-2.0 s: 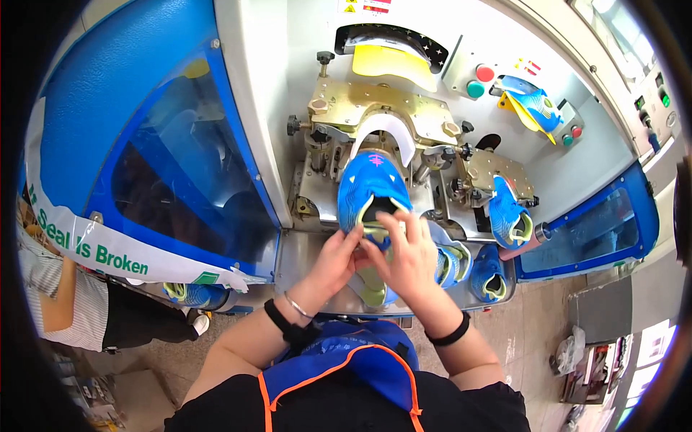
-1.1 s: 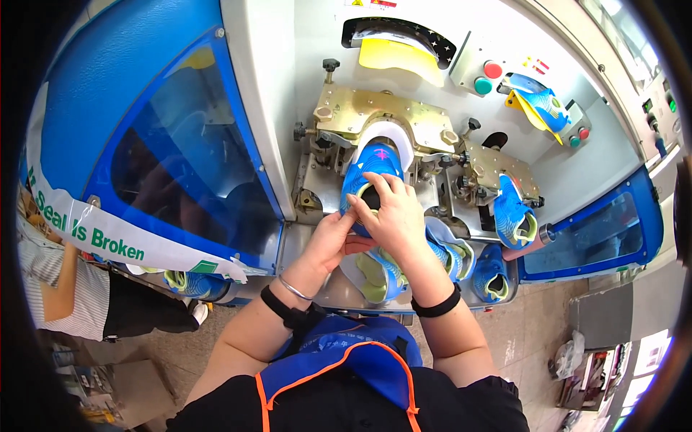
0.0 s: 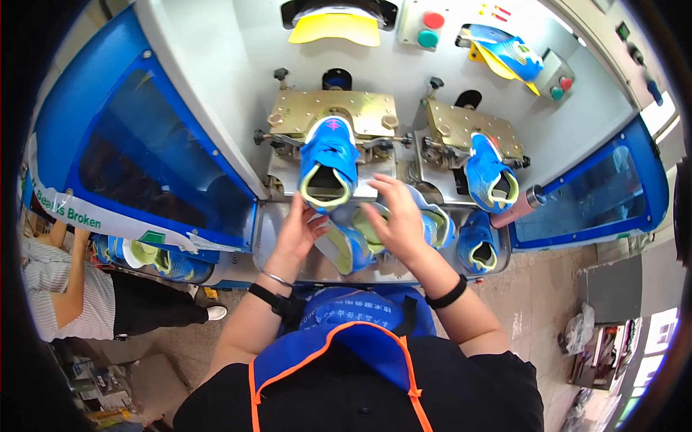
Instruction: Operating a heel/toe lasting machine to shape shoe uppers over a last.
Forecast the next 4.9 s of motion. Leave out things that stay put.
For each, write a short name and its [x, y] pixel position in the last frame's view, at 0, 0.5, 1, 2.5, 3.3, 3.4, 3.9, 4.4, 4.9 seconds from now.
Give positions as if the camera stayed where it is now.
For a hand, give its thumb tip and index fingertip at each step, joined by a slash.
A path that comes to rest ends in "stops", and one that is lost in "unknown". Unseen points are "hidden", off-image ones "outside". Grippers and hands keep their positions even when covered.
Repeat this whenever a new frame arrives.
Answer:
blue shoe upper: [491, 175] [491, 175] [491, 175] [491, 175] [491, 175] [491, 175] [491, 175] [491, 175] [497, 192]
blue shoe upper: [436, 226] [435, 226] [453, 90] [345, 14] stops
blue shoe upper: [423, 224] [423, 224] [423, 224] [423, 224] [426, 231] [421, 238] [398, 246] stops
blue shoe upper: hidden hidden [405, 220] [405, 220] [404, 226] [397, 235] [376, 248] stops
blue shoe upper: [351, 246] [351, 246] [351, 246] [351, 246] [372, 227] [371, 232] [354, 247] stops
blue shoe upper: hidden hidden [350, 264] [351, 247] [325, 240] [308, 237] [317, 234] [330, 232] [324, 233]
left hand: [297, 194]/[320, 201] [379, 234]/[375, 233] [365, 246]/[364, 244] [353, 254]/[351, 258] [345, 252]/[339, 251] [336, 246]/[332, 244] [339, 238]/[320, 231] [331, 228]/[310, 211] [313, 242]/[298, 229]
right hand: [371, 207]/[379, 185] [419, 245]/[441, 229] [466, 169]/[482, 153] [525, 242]/[518, 253] [426, 245]/[435, 215] [420, 252]/[429, 220] [454, 264]/[452, 268] [489, 282]/[474, 285] [485, 238]/[497, 231]

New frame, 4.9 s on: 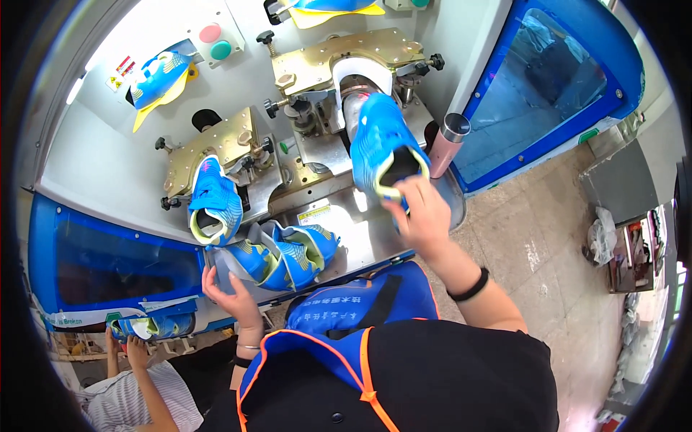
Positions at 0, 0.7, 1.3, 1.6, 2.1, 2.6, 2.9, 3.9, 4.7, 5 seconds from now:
blue shoe upper: [387, 148] [446, 232] [443, 222] [417, 207] [418, 197] [406, 203] [424, 202] [410, 193] [413, 211] [413, 211]
blue shoe upper: [330, 4] [330, 4] [330, 4] [330, 4] [330, 4] [330, 4] [330, 4] [330, 4] [374, 121] [368, 141]
left hand: [230, 274]/[214, 268] [251, 266]/[238, 259] [271, 262]/[259, 254] [271, 269]/[260, 261] [254, 273]/[247, 268] [252, 278]/[247, 272] [260, 286]/[255, 280] [272, 293]/[269, 288] [347, 217]/[347, 195] [372, 173]/[376, 166]
right hand: [392, 207]/[401, 194] [447, 261]/[454, 244] [443, 259]/[454, 241] [427, 244]/[438, 225] [430, 225]/[439, 217] [435, 187]/[450, 178] [423, 201]/[445, 170] [409, 199]/[435, 175] [385, 188]/[394, 177] [385, 189]/[389, 167]

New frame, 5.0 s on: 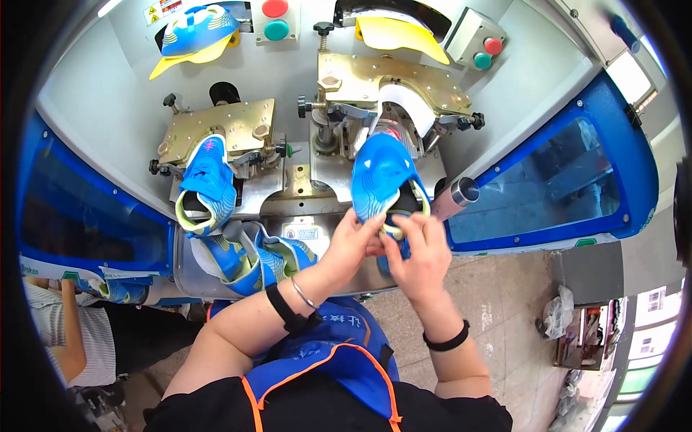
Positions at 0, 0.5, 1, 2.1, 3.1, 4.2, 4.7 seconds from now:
blue shoe upper: [387, 184] [386, 164] [387, 164] [383, 165] [395, 173] stops
blue shoe upper: [294, 257] [294, 257] [294, 257] [294, 257] [297, 238] [404, 21] [404, 21]
blue shoe upper: [222, 257] [222, 257] [222, 257] [222, 257] [224, 251] [221, 251] [216, 243]
left hand: [379, 214]/[382, 207] [378, 189]/[384, 192] [378, 192]/[384, 196] [367, 233]/[362, 228] [270, 298]/[273, 274] [274, 295]/[267, 271] [257, 295]/[230, 274]
right hand: [389, 235]/[401, 216] [381, 182]/[393, 163] [383, 184]/[392, 166] [385, 184]/[388, 163] [308, 282]/[313, 266] [479, 61]/[496, 61] [364, 218]/[354, 214]

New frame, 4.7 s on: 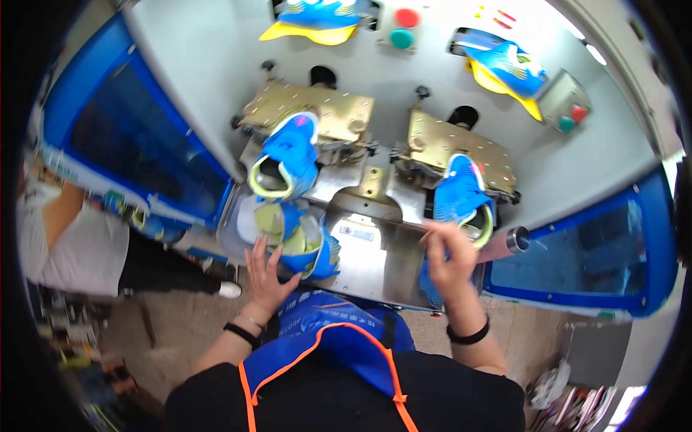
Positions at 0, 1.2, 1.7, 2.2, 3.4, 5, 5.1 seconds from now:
blue shoe upper: [287, 157] [334, 235] [460, 282] [455, 268] [446, 272] [393, 264] [393, 264]
blue shoe upper: [317, 12] [317, 12] [317, 12] [317, 12] [317, 12] [296, 153] [296, 153]
left hand: [298, 274]/[280, 246] [277, 221]/[287, 236] [317, 231]/[318, 244] [298, 239]/[299, 248] [260, 232]/[265, 241] [259, 162]/[277, 172] [259, 161]/[278, 172]
right hand: [434, 234]/[427, 227] [342, 292]/[360, 282] [451, 305]/[469, 306] [445, 292]/[466, 289] [448, 293]/[473, 282] [256, 173]/[265, 141] [257, 172]/[266, 141]

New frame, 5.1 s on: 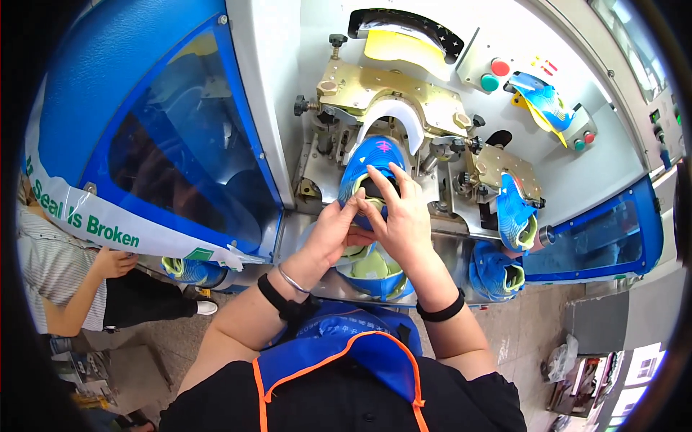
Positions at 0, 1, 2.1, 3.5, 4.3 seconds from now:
blue shoe upper: [500, 272] [500, 272] hidden hidden [469, 270]
blue shoe upper: [372, 178] [374, 187] [373, 187] [378, 184] [380, 189]
blue shoe upper: [396, 278] [396, 278] [498, 212] [416, 36] [416, 36]
left hand: [357, 190]/[368, 200] [350, 207]/[361, 219] [343, 209]/[357, 215] [344, 213]/[357, 217] [466, 253]/[456, 265]
right hand: [362, 203]/[373, 170] [410, 220]/[422, 197] [497, 269]/[513, 256] [460, 154]/[469, 141] [490, 284]/[478, 283]

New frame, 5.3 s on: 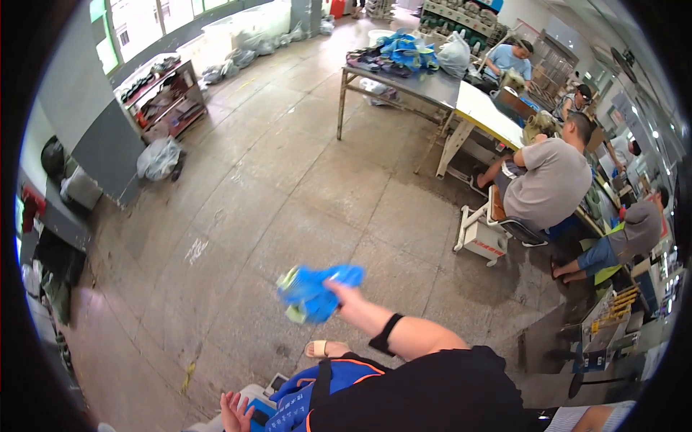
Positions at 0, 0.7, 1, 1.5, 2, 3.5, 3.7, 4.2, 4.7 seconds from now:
left hand: [221, 391]/[229, 387] [232, 366]/[246, 367] [236, 394]/[247, 391] outside outside outside outside outside outside
right hand: [333, 277]/[332, 273] [364, 272]/[364, 275] [333, 314]/[334, 318] [283, 291]/[288, 291] outside outside outside unknown

